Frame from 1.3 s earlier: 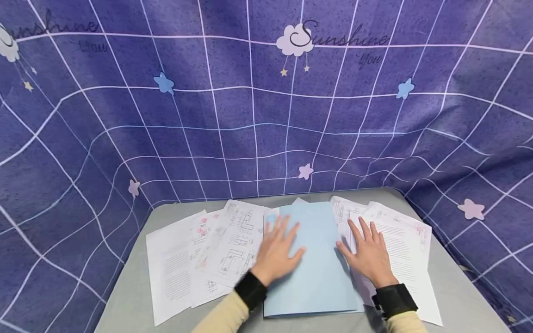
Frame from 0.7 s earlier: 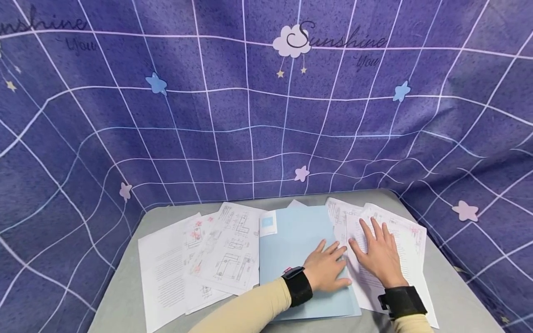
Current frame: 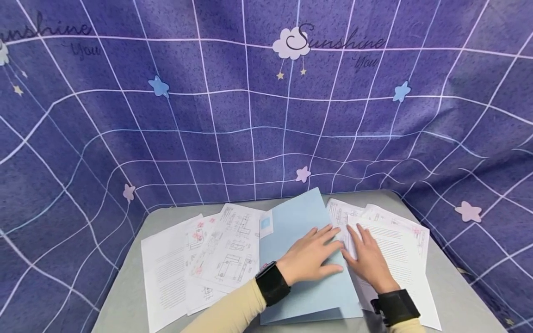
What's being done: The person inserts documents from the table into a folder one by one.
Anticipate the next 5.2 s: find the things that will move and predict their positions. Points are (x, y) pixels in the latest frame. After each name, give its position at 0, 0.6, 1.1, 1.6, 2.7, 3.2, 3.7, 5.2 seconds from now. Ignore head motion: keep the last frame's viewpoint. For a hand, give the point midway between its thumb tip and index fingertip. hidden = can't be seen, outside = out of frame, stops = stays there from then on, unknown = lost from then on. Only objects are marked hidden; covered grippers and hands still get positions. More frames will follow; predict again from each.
light blue folder: (300, 257) (292, 266) (275, 266) (260, 267) stops
left hand: (336, 257) (297, 243) (237, 236) (192, 249) (244, 262) unknown
right hand: (340, 238) (307, 259) (305, 263) unknown

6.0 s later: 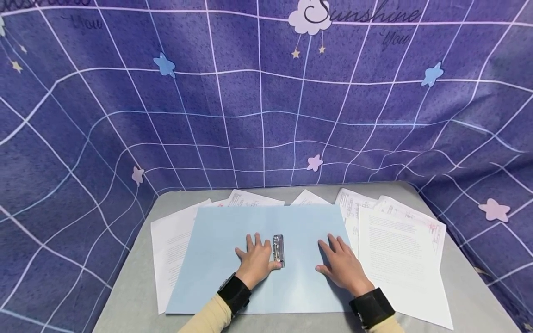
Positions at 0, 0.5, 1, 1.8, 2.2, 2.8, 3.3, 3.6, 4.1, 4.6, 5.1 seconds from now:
left hand: (270, 255) (270, 254) (271, 252) (272, 255) (271, 253) (269, 245) (268, 236) (268, 231) stops

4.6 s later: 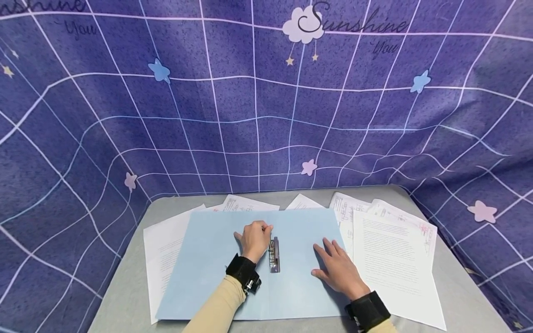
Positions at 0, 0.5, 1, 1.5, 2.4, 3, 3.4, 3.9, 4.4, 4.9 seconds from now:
left hand: (266, 230) (265, 233) (263, 233) (258, 247) (263, 275) stops

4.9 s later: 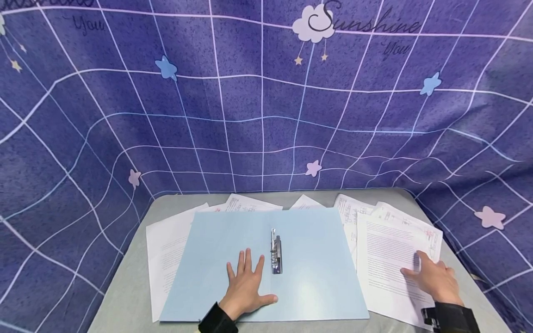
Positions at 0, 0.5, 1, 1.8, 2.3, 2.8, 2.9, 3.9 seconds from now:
white sheet with printed text: (399, 268) (399, 268) (399, 269) (400, 268) (400, 268) (401, 268) (402, 267) (414, 240)
right hand: (405, 263) (405, 266) (407, 265) (411, 262) (433, 272) (434, 271) (436, 265) (456, 235)

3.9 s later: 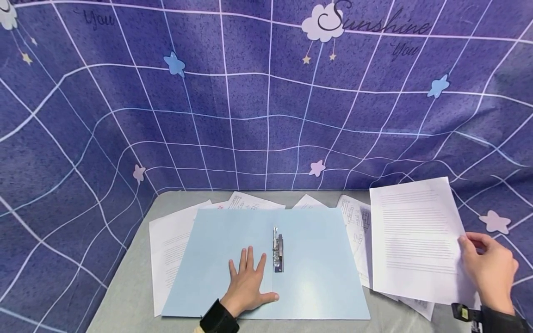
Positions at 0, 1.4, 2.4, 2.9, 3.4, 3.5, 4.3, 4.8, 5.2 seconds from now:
white sheet with printed text: (418, 241) (328, 252) (314, 257) stops
right hand: (460, 238) (352, 238) (340, 245) (339, 249) (338, 251) (338, 251) (338, 251) (346, 248) (373, 244)

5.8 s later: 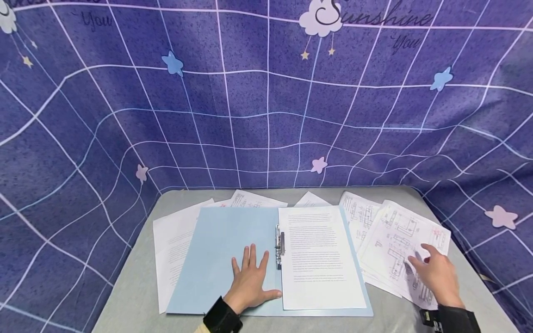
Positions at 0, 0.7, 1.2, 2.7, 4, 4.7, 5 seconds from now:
right hand: (412, 251) (427, 260) (427, 263) (427, 265) (434, 275) (440, 271) (448, 263)

